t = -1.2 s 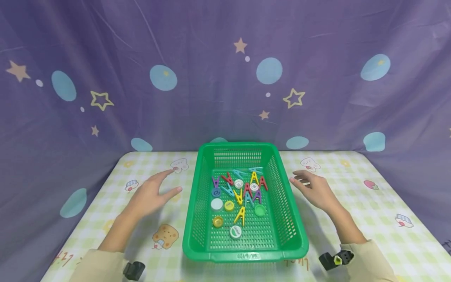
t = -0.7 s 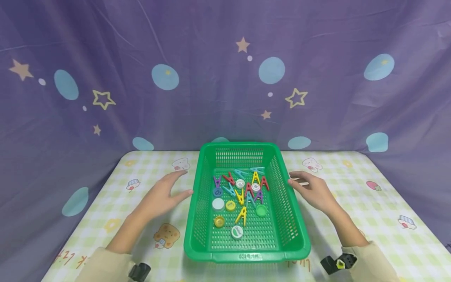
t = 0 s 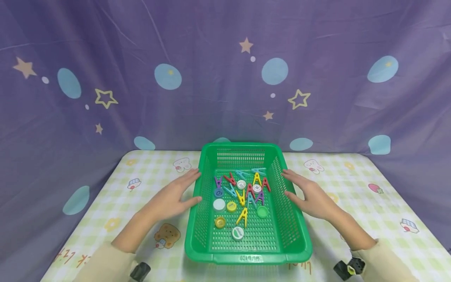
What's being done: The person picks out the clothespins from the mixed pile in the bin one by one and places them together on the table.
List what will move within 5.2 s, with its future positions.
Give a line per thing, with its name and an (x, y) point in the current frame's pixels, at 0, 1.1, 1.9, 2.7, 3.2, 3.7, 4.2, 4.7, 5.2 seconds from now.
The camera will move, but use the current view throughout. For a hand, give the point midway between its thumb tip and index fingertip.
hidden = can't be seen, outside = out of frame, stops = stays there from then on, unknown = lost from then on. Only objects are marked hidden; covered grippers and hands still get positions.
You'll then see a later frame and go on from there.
green plastic basket: (246, 203) (247, 203) (266, 200) (270, 199) stops
left hand: (196, 185) (197, 188) (216, 185) (219, 184) (221, 182) (230, 167) (248, 162) (251, 169) (248, 175)
right hand: (278, 183) (279, 186) (296, 184) (300, 183) stops

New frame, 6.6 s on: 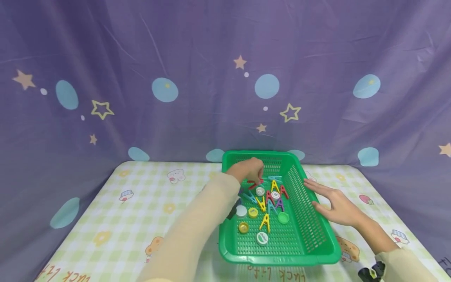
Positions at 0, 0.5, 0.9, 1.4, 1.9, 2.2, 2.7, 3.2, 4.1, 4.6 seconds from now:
red clothespin: (256, 183) (252, 181) (245, 182) (233, 181) (212, 176) (204, 177) (204, 186) (205, 191) stops
left hand: (252, 185) (251, 180) (243, 180) (231, 178) (208, 172) (200, 173) (199, 184) (201, 188) (200, 190) (200, 181)

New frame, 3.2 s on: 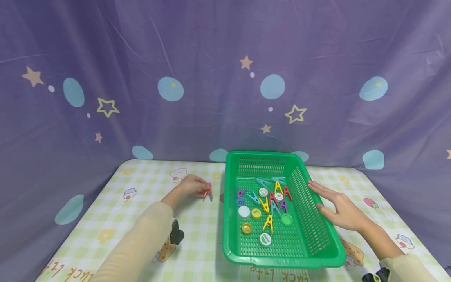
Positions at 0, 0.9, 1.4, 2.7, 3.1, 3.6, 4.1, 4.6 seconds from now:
left hand: (204, 187) (204, 189) (203, 181) (256, 166) (261, 181) (255, 192) (249, 197) (251, 203)

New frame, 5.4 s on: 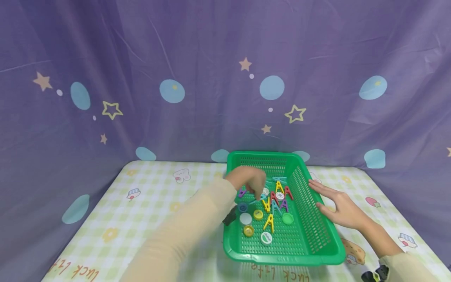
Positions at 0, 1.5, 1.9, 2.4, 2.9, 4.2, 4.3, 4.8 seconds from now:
light blue clothespin: (258, 199) (198, 189) stops
left hand: (253, 197) (194, 187) (194, 189) (193, 189) (194, 176) (251, 176) stops

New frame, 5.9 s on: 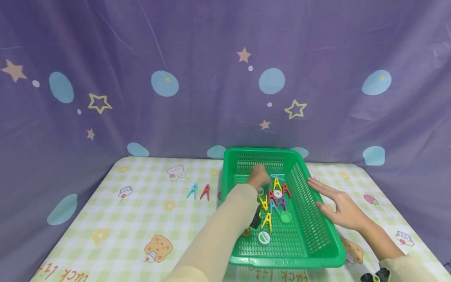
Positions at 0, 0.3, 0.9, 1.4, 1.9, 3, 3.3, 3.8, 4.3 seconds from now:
light blue clothespin: hidden hidden (266, 172) (257, 173) (235, 173) (181, 189) stops
left hand: (262, 180) (260, 182) (256, 173) (251, 174) (227, 172) (175, 187) stops

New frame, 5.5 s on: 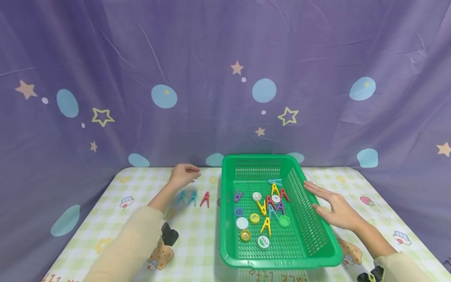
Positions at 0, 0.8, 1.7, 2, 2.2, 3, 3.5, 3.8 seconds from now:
left hand: (195, 172) (239, 166) (267, 193) (264, 203) (259, 202) (252, 208) stops

